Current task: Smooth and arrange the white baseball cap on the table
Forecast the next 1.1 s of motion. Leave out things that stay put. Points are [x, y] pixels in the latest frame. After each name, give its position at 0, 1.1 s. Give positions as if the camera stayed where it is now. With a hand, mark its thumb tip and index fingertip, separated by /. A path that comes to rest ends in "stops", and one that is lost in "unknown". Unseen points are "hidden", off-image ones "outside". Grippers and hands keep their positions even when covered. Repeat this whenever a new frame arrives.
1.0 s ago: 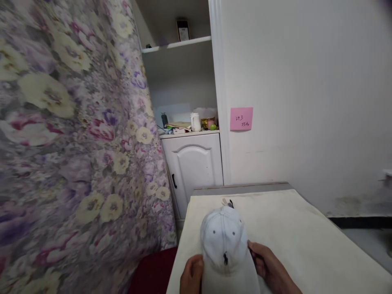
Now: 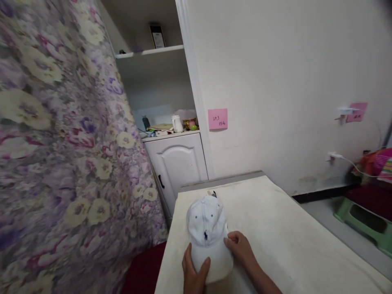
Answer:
left hand: [201, 256]/[189, 246] [203, 248]/[190, 239]

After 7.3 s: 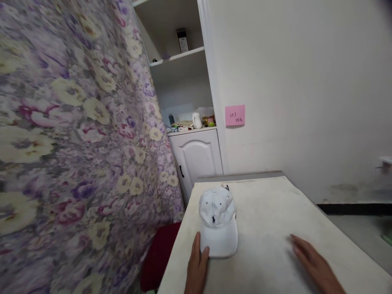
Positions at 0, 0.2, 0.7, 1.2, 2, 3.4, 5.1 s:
left hand: [203, 247]/[197, 236] [206, 248]/[198, 234] [208, 251]/[198, 234] [208, 250]/[199, 234] [210, 250]/[198, 234] [212, 256]/[200, 235] [207, 245]/[200, 231]
right hand: [294, 248]/[290, 241] [251, 242]/[247, 242] [237, 244]/[236, 239] [237, 245]/[235, 239] [236, 244]/[234, 235] [232, 253]/[228, 238] [240, 268]/[232, 253]

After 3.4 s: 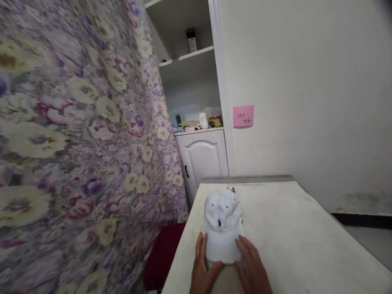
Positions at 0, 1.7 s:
left hand: [217, 259]/[205, 236] [212, 248]/[205, 233]
right hand: [238, 259]/[235, 242] [247, 276]/[239, 258]

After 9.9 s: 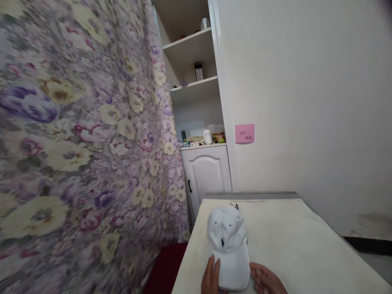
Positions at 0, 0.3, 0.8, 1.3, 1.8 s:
left hand: [221, 283]/[219, 261] [215, 284]/[211, 262] [211, 289]/[208, 271] [213, 289]/[209, 274] [213, 289]/[210, 275]

